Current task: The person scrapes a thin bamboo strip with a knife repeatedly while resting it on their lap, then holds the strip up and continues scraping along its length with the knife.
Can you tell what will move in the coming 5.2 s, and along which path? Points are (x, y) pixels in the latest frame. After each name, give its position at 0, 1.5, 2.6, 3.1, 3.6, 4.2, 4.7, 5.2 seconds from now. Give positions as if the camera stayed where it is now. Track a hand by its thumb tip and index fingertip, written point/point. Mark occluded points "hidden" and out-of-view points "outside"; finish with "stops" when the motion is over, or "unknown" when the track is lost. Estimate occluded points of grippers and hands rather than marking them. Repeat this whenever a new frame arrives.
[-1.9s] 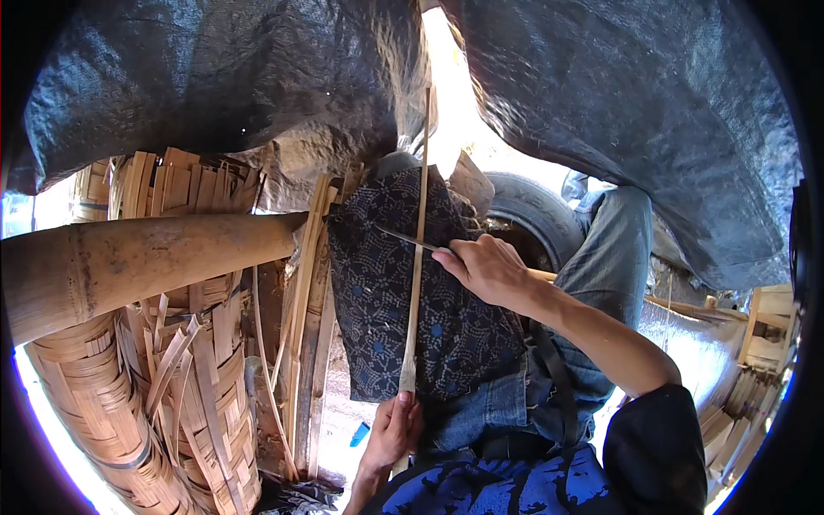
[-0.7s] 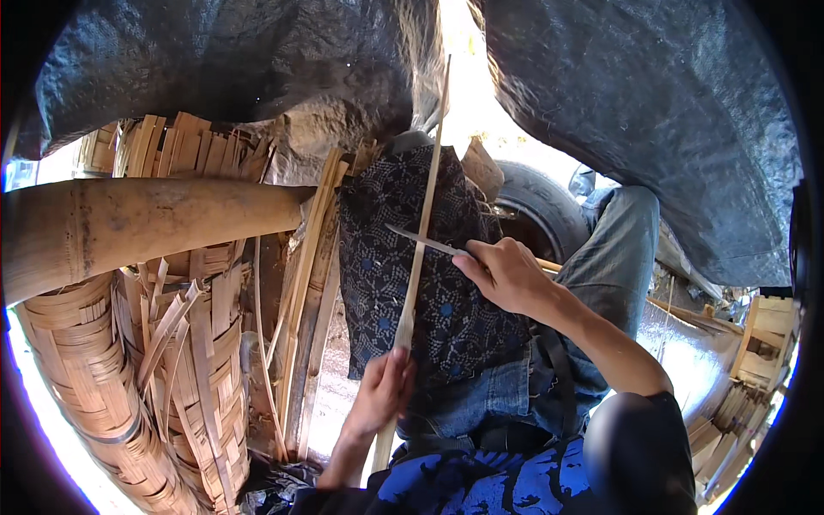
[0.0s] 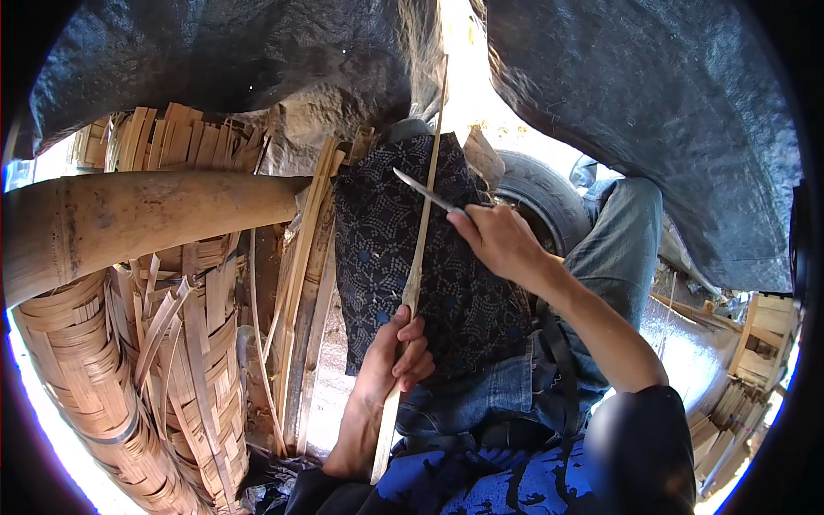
knife with blue handle: (443, 203) (429, 157) (439, 251) (433, 246) (462, 188) (446, 264) (443, 242) (447, 268)
left hand: (398, 307)/(403, 339) (408, 315)/(419, 317) (394, 314)/(412, 323) (391, 316)/(409, 328) (407, 328)/(408, 331) (394, 317)/(409, 321) (413, 320)/(417, 322) (420, 319)/(419, 320)
right hand: (452, 218)/(476, 234) (427, 170)/(435, 210) (452, 260)/(487, 278) (443, 256)/(482, 271) (477, 199)/(487, 218) (457, 279)/(487, 286) (451, 253)/(483, 269) (455, 281)/(491, 296)

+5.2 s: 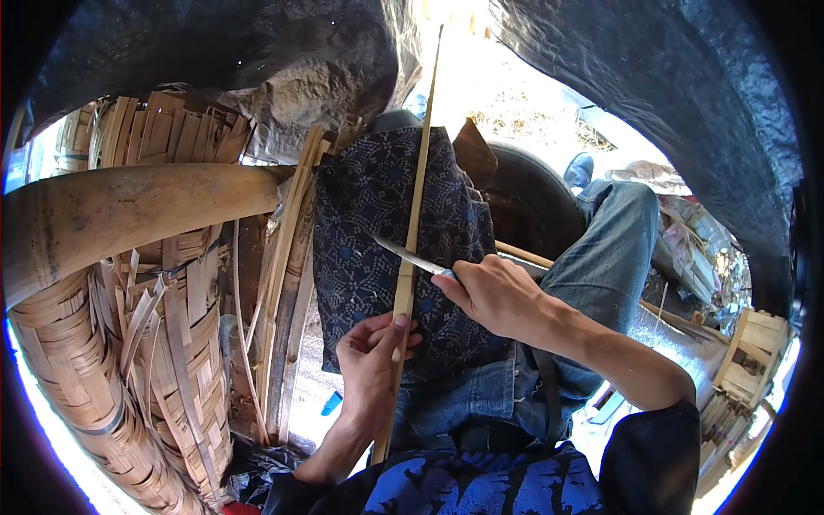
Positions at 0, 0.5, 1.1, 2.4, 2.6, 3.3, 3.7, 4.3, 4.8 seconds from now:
thin bamboo strip: (412, 239) (412, 234) (412, 238) (402, 236) (401, 234) (408, 228) (407, 230) (399, 228) (410, 233)
knife with blue handle: (430, 267) (425, 217) (419, 225) (421, 258) (419, 258) (416, 198) (427, 254) (417, 244) (422, 253)
right hand: (437, 281)/(475, 297) (436, 228)/(462, 249) (430, 238)/(458, 257) (430, 271)/(464, 283) (427, 272)/(464, 283) (423, 212)/(458, 233) (439, 268)/(471, 277) (425, 258)/(459, 266) (434, 259)/(466, 269)

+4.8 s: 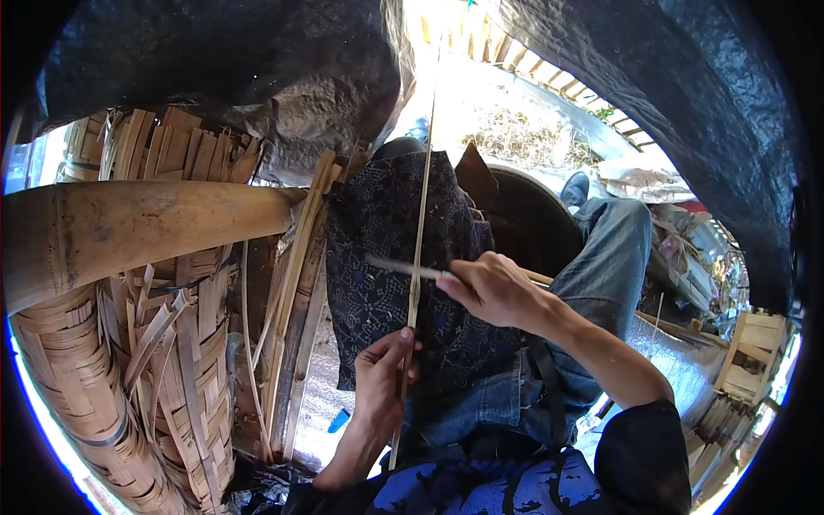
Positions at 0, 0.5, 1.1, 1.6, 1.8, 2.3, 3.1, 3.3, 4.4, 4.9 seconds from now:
thin bamboo strip: (417, 255) (417, 250) (421, 241) (417, 257) (415, 258) (419, 253) (423, 250) (424, 250) (430, 252) (436, 251)
knife with blue handle: (429, 273) (448, 157) (457, 250) (443, 287) (436, 285) (451, 244) (462, 213) (454, 219) (454, 250) (460, 255)
left hand: (406, 332)/(414, 336) (402, 335)/(412, 338) (396, 317)/(426, 337) (392, 328)/(420, 344) (393, 327)/(419, 343) (398, 325)/(419, 342) (400, 322)/(421, 341) unknown
right hand: (441, 279)/(470, 288) (454, 168)/(471, 173) (470, 259)/(480, 269) (452, 299)/(475, 305) (446, 293)/(473, 301) (466, 240)/(482, 275) (474, 210)/(486, 237) (466, 214)/(479, 234) (465, 245)/(482, 262) (470, 256)/(494, 273)

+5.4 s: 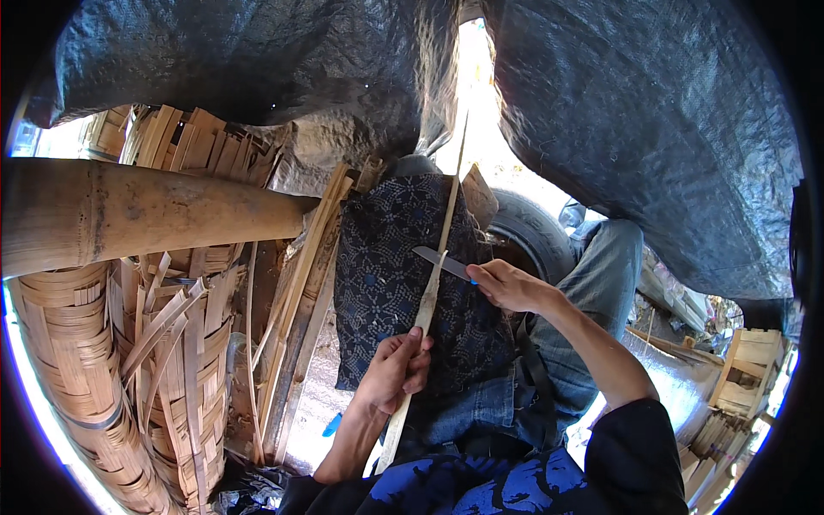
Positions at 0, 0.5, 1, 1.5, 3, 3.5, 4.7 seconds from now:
thin bamboo strip: (439, 260) (439, 263) (448, 273) (450, 276) (446, 270) (456, 269) (444, 259)
knife with blue handle: (461, 270) (458, 268) (465, 279) (469, 285) (472, 291) (461, 284) (457, 254)
left hand: (415, 326)/(428, 349) (421, 330)/(429, 354) (427, 334)/(436, 358) (428, 336)/(436, 361) (426, 337)/(433, 361) (434, 336)/(441, 359) (422, 328)/(434, 349)
right hand: (469, 269)/(492, 294) (466, 266)/(480, 281) (473, 278)/(490, 297) (476, 282)/(500, 302) (483, 289)/(504, 317) (475, 277)/(493, 309) (451, 279)/(462, 280)

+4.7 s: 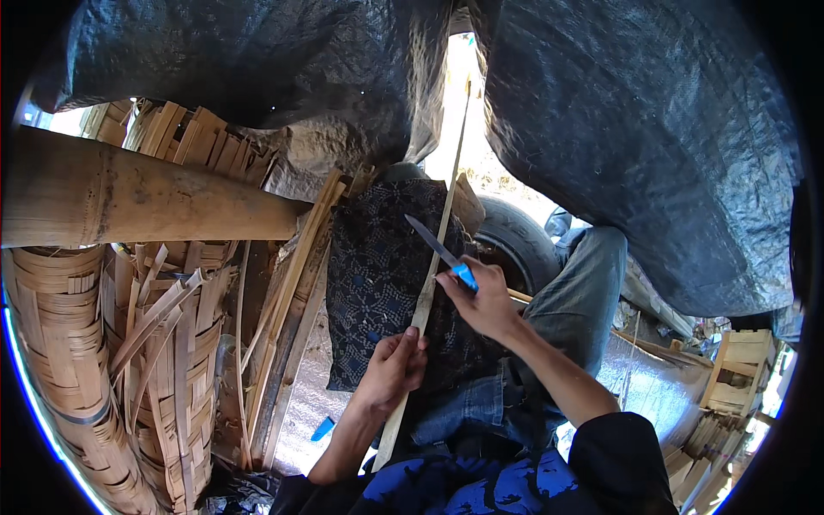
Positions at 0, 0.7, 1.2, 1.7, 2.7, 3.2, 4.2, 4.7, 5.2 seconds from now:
thin bamboo strip: (434, 260) (420, 257) (434, 263) (432, 262) (429, 263) (442, 271) (442, 278) (437, 274) (441, 281)
knife with blue handle: (447, 256) (522, 230) (456, 260) (460, 279) (445, 280) (462, 229) (457, 221) (451, 292) (460, 258)
left hand: (412, 327)/(424, 348) (400, 322)/(415, 341) (416, 325)/(432, 345) (412, 323)/(428, 344) (410, 323)/(423, 344) (421, 333)/(431, 354) (425, 341)/(433, 361) (422, 336)/(430, 355) (423, 348)/(423, 361)
right hand: (441, 280)/(451, 281) (510, 252)/(518, 240) (466, 265)/(478, 278) (472, 287)/(484, 282) (452, 290)/(471, 286) (465, 241)/(483, 256) (465, 234)/(482, 249) (456, 305)/(481, 313) (465, 266)/(482, 285)

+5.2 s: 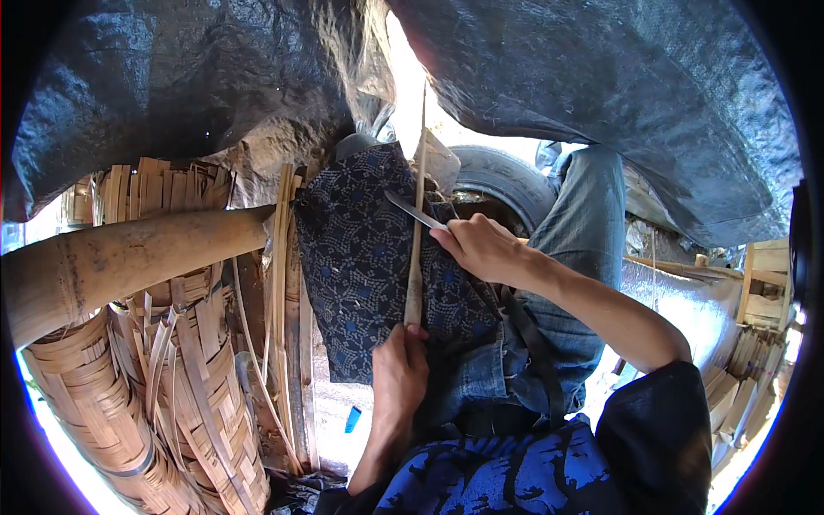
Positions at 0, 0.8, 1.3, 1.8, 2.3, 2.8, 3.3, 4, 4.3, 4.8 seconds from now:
thin bamboo strip: (416, 252) (375, 250) (378, 253) (374, 250) (372, 249) (381, 249) (380, 252) (379, 263) (380, 279) (382, 265)
knife with blue handle: (431, 223) (411, 260) (405, 266) (401, 264) (394, 258) (399, 262) (392, 231) (380, 186) (394, 126) (400, 266)
left hand: (412, 327)/(418, 339) (367, 315)/(384, 334) (369, 325)/(367, 342) (369, 325)/(366, 338) (371, 325)/(368, 339) (375, 326)/(372, 340) (377, 330)/(374, 345) (374, 348)/(373, 363) (378, 373)/(377, 390) (380, 348)/(381, 363)
right hand: (438, 231)/(464, 244) (423, 271)/(449, 271) (415, 276)/(444, 276) (408, 275)/(442, 278) (400, 267)/(433, 272) (407, 267)/(441, 276) (400, 243)/(439, 253) (392, 202)/(429, 212) (398, 131)/(431, 146) (410, 269)/(438, 273)

